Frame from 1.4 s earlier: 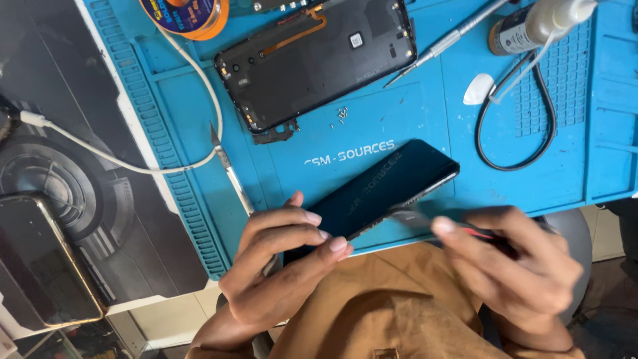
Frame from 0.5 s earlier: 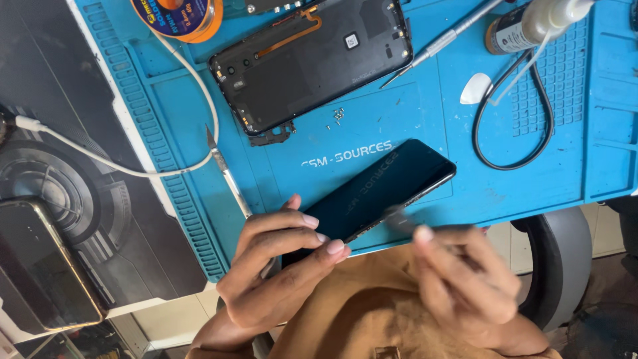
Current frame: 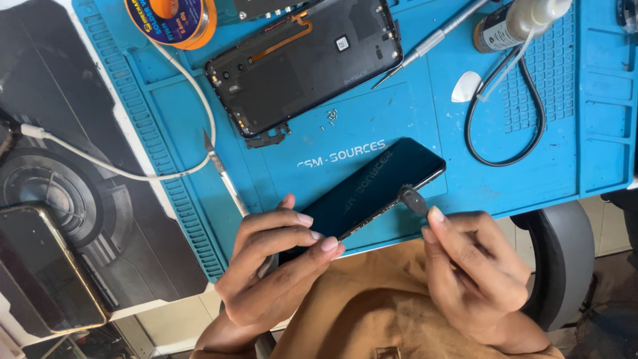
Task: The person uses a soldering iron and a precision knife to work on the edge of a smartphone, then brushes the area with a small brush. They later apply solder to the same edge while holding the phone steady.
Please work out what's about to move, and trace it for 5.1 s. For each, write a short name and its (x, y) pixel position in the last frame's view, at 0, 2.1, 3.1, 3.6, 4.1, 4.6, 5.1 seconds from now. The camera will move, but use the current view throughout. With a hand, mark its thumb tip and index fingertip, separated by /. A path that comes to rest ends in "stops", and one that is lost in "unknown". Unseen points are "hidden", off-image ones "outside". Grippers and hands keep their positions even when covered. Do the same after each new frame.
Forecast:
black smartphone with exposed edge: (359, 199) (329, 236) (355, 207) (356, 203) stops
small black and red brush: (454, 244) hidden (430, 259) (436, 251) (445, 248) (431, 255) (431, 255)
left hand: (343, 249)/(334, 238) (324, 257)/(312, 261) (340, 247)/(328, 238) stops

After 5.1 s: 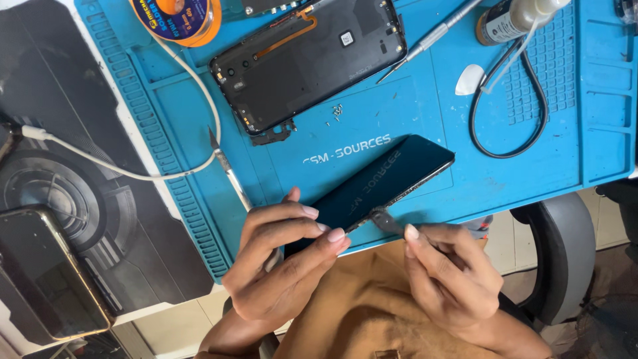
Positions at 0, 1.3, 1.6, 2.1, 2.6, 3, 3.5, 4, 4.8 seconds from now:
small black and red brush: (439, 247) (453, 244) (427, 253) (430, 255) (429, 252) (432, 249) (452, 245) (439, 246) (532, 149)
right hand: (420, 233)/(424, 220) (427, 228)/(437, 211) (405, 248)/(406, 231) (409, 243)/(412, 228) (406, 242)/(407, 228) (413, 238)/(417, 222) (424, 227)/(430, 212) (415, 236)/(416, 222) (528, 182)/(530, 153)

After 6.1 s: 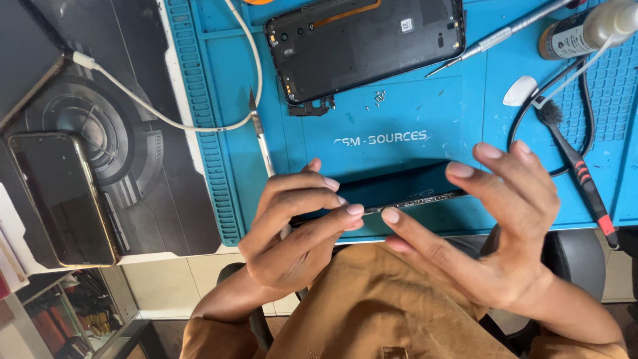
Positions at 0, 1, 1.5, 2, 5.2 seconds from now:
black smartphone with exposed edge: (391, 193) (392, 191) (392, 191) (391, 195) (368, 238)
left hand: (366, 214)/(360, 207) (362, 221)/(360, 221) (360, 221)/(360, 219) (351, 210)/(359, 219) (341, 243)/(331, 247)
right hand: (386, 238)/(392, 213) (415, 255)/(425, 239) (414, 251)/(426, 233) (424, 251)/(437, 217) unknown

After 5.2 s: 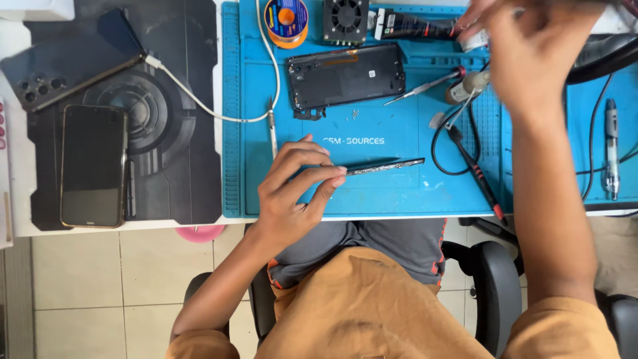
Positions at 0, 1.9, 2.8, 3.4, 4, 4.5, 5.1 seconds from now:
black smartphone with exposed edge: (365, 168) (353, 169) (354, 168) (347, 163) (343, 172) stops
green and black soldering iron: hidden outside outside (415, 177) (382, 176) (375, 183) (369, 183)
orange solder wire spool: (286, 21) (286, 21) (286, 21) (286, 21) (286, 21) (286, 21) (316, 48)
left hand: (345, 178)/(340, 172) (336, 186)/(335, 181) (338, 182)/(337, 177) (328, 173)/(323, 167) (329, 177)/(325, 169) (285, 72)/(287, 41) (326, 79)/(303, 30)
right hand: outside outside outside (404, 192)/(422, 177) (373, 179)/(386, 163) (366, 188)/(378, 175) (362, 190)/(369, 178)

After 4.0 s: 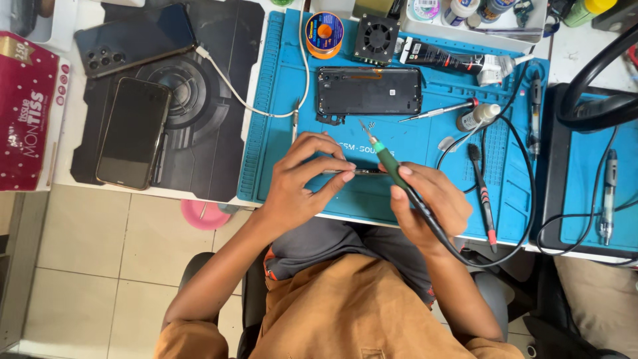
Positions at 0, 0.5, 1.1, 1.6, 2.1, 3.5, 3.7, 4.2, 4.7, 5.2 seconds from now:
green and black soldering iron: (401, 179) (393, 185) (388, 185) (394, 195) stops
orange solder wire spool: (324, 35) (324, 35) (359, 59) (364, 96) (360, 95) stops
left hand: (351, 174)/(349, 166) (329, 76)/(336, 49) (364, 85)/(353, 41) (370, 120)/(355, 83) (348, 117)/(341, 81) (346, 119)/(338, 84) unknown
right hand: (392, 181)/(406, 168) (384, 189)/(397, 178) (380, 190)/(388, 180) (382, 199)/(393, 190) (384, 204)/(396, 195) stops

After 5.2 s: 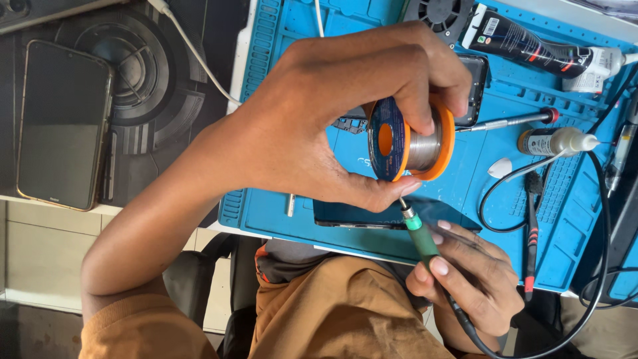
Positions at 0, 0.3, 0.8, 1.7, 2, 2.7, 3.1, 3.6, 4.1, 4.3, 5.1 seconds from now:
green and black soldering iron: (432, 259) (433, 259) (434, 255) (455, 258) (493, 284) (480, 287) (477, 284) (477, 286) stops
right hand: (413, 266)/(436, 256) (415, 265)/(437, 254) (419, 258)/(440, 247) (448, 273)/(465, 255) (500, 299)/(505, 270) (492, 301)/(498, 279) (489, 298)/(497, 277) (491, 300)/(496, 277) (490, 301)/(496, 278) (490, 300)/(496, 280) (492, 303)/(501, 283)

